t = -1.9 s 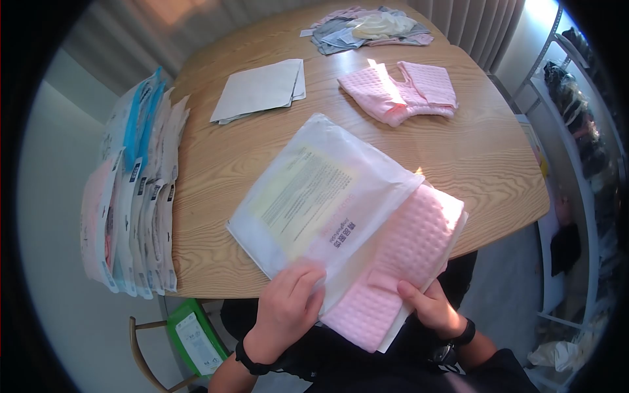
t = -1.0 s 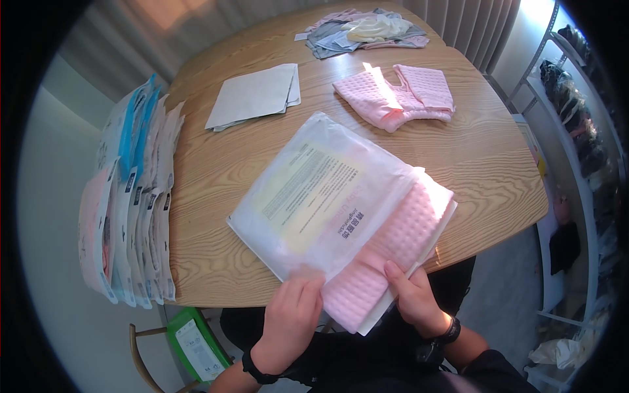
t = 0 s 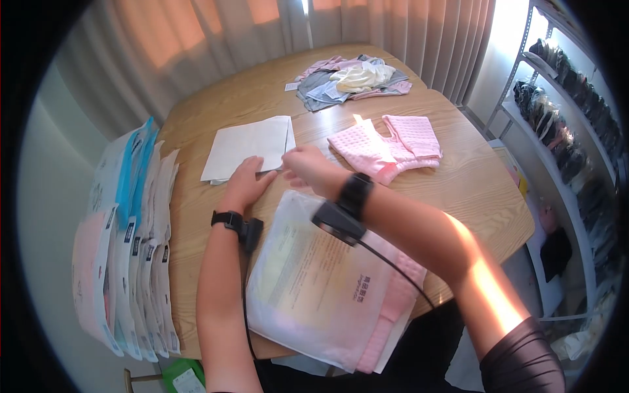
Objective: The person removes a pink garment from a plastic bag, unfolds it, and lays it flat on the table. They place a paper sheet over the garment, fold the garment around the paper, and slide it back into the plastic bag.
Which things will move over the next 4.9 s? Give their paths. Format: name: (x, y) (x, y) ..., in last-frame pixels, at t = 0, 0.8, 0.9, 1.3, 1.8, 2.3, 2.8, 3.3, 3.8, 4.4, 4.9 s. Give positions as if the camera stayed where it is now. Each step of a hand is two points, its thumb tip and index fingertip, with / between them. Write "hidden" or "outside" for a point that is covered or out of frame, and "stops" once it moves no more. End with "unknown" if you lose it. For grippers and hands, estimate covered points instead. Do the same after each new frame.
stack of paper sheets with printed photo: (250, 147) (208, 139) (207, 141) (205, 142) (201, 142) (196, 144) (196, 146) (193, 149) (189, 149) (225, 160) (225, 160)
plain white paper sheet: hidden (259, 147) (259, 147) (260, 147) (264, 142) (268, 129) (269, 127) (275, 113) (304, 85) (277, 136) (281, 142)
left hand: (270, 171)/(260, 159) (197, 169)/(202, 169) (197, 172)/(200, 172) (198, 173)/(199, 173) (198, 174)/(199, 175) (194, 176)/(197, 178) (197, 176)/(196, 179) (195, 177)/(193, 182) (188, 182)/(193, 185) (268, 168)/(271, 162) (271, 177)/(278, 165)
right hand: (284, 160)/(282, 161) (282, 163)/(291, 151) (283, 163)/(294, 151) (288, 158)/(294, 135) (303, 149)/(303, 128) (310, 143)/(311, 126) (312, 142)/(313, 125) (314, 136)/(318, 122) (323, 128)/(329, 122) (294, 131)/(286, 134) (294, 135)/(291, 132)

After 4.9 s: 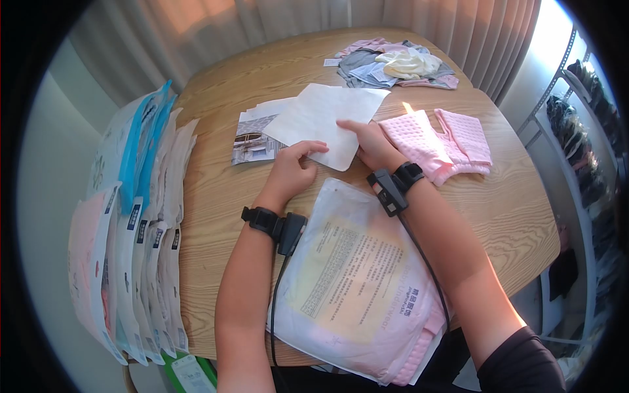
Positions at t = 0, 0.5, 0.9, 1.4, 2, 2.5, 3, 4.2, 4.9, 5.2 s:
stack of paper sheets with printed photo: (258, 136) (267, 127) (271, 113) (268, 137) (294, 128) (282, 139) (294, 104) (303, 100) (305, 109) (310, 104)
plain white paper sheet: (326, 121) (331, 97) (342, 87) (319, 100) (343, 99) (318, 117) (307, 99) (303, 99) (370, 60) (389, 72)
left hand: (311, 161)/(321, 148) (236, 137)/(223, 137) (252, 134)/(243, 127) (239, 130)/(248, 128) (269, 153)/(263, 135) (253, 142)/(252, 127) (256, 133)/(247, 121) (261, 137)/(252, 127) (260, 133)/(260, 130) (260, 135)/(261, 130)
right hand: (343, 115)/(337, 111) (354, 124)/(360, 110) (362, 115)/(364, 109) (350, 117)/(352, 108) (366, 114)/(370, 106) (354, 123)/(352, 115) (352, 109)/(368, 89) (354, 114)/(366, 101) (384, 102)/(383, 105) (394, 106)/(392, 108)

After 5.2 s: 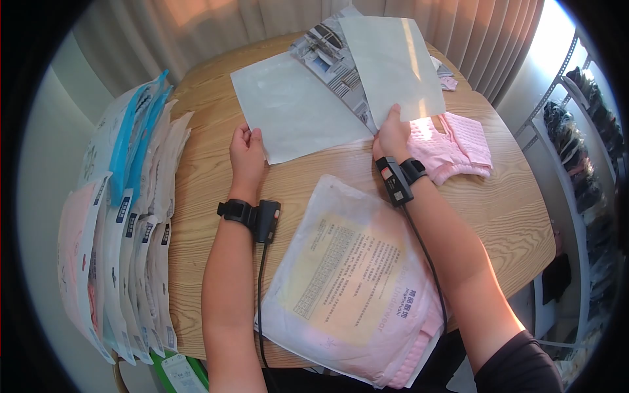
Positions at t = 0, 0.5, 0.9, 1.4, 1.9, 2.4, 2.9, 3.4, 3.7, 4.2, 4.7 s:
stack of paper sheets with printed photo: (310, 98) (300, 104) (305, 93) (308, 94) (307, 93) (305, 92) (307, 96) (302, 91) (300, 92) (296, 102) (295, 120)
plain white paper sheet: (391, 69) (326, 82) (310, 95) (308, 94) (307, 93) (305, 91) (310, 88) (302, 93) (300, 92) (296, 102) (295, 119)
left hand: (256, 128)/(257, 123) (247, 126)/(249, 120) (247, 124)/(247, 113) (248, 132)/(249, 116) (258, 129)/(256, 126) (260, 128)/(256, 124) (256, 123)/(255, 123) (250, 131)/(250, 117) (252, 132)/(253, 124) (246, 131)/(243, 124) (235, 135)/(232, 129)
right hand: (395, 104)/(392, 106) (365, 109)/(370, 104) (365, 107)/(373, 96) (357, 113)/(367, 98) (361, 117)/(370, 97) (358, 110)/(370, 102) (363, 106)/(373, 102) (354, 110)/(361, 99) (353, 113)/(360, 102) (355, 114)/(359, 104) (344, 118)/(350, 111)

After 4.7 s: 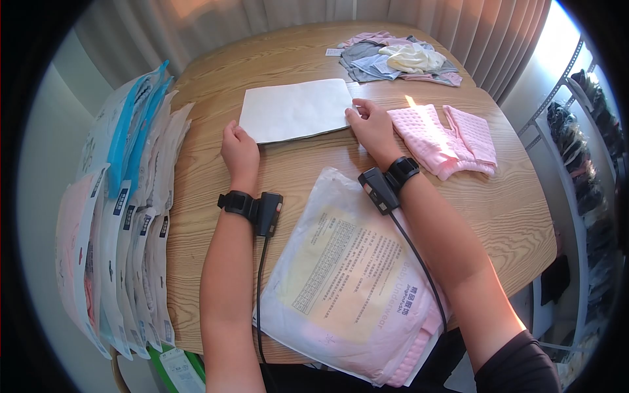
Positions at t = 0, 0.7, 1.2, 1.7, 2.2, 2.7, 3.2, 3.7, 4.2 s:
translucent printed plastic bag: (344, 276) (344, 276) (344, 276) (344, 276) (344, 276) (344, 276) (355, 276) (329, 258) (326, 259)
pink quilted garment folded around paper: (416, 345) (416, 345) (416, 345) (416, 345) (416, 345) (416, 345) (426, 306) (373, 314) (361, 315)
left hand: (236, 126)/(233, 120) (282, 135)/(258, 114) (288, 139)/(265, 126) unknown
right hand: (347, 111)/(353, 103) (341, 123)/(350, 104) (339, 130)/(348, 114) (339, 129)/(348, 115) (343, 124)/(350, 108) (375, 130)/(368, 119) (460, 308)/(475, 245) (437, 320)/(440, 260) (425, 314)/(432, 269)

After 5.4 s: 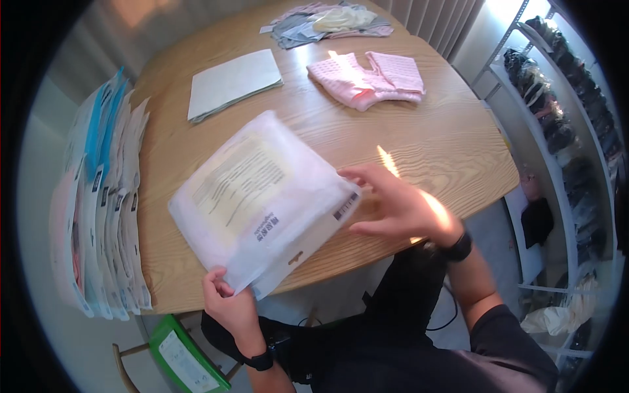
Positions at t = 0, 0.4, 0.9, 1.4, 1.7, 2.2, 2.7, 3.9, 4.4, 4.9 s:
translucent printed plastic bag: (260, 201) (243, 197) (240, 195) (237, 197) (237, 197) (237, 197) (237, 197) (237, 197) (229, 182) (226, 188)
pink quilted pants: (367, 81) (364, 80) (415, 178) (395, 198) (401, 194) (401, 197) (404, 192) (387, 227) (357, 232) (343, 242)
left hand: (241, 280)/(225, 272) (236, 278)/(222, 268) (229, 284)/(215, 267) (354, 287)/(329, 239) (344, 240)/(327, 213) (398, 231)/(361, 186) (417, 245)/(420, 208) (334, 262)/(337, 236) (239, 245)/(237, 224) (218, 234)/(213, 229)
right hand: (358, 216)/(350, 172) (365, 90)/(382, 72) (425, 203)/(441, 168) (452, 199)/(480, 171) (445, 193)/(441, 161) (433, 176)/(416, 162) (430, 206)/(409, 201) (418, 219)/(393, 209) (386, 240)/(377, 199) (368, 264)/(371, 215)

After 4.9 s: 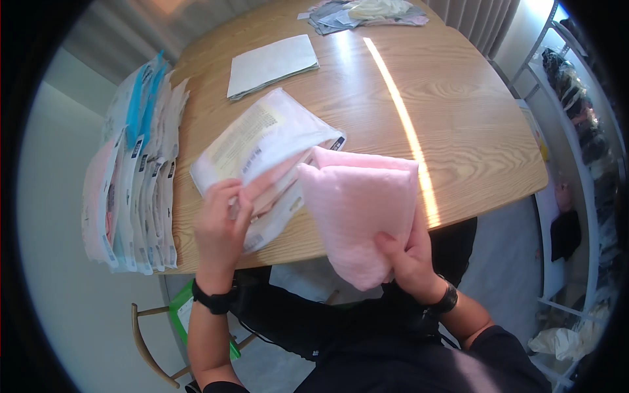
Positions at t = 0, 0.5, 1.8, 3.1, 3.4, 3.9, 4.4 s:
translucent printed plastic bag: (258, 157) (307, 192) (318, 186) (335, 188) stops
pink quilted pants: (359, 214) (330, 258) hidden hidden hidden hidden hidden
left hand: (245, 195)/(241, 191) (293, 257)/(295, 251) (282, 217)/(280, 204) (347, 235)/(343, 217) (370, 246)/(367, 220) (339, 228)/(333, 214) (278, 225)/(285, 207)
right hand: (379, 236)/(388, 191) (334, 212)/(323, 201) (350, 211)/(342, 193) (368, 219)/(367, 199) (376, 259)/(376, 225) (373, 242)/(375, 214) (352, 243)/(347, 222)

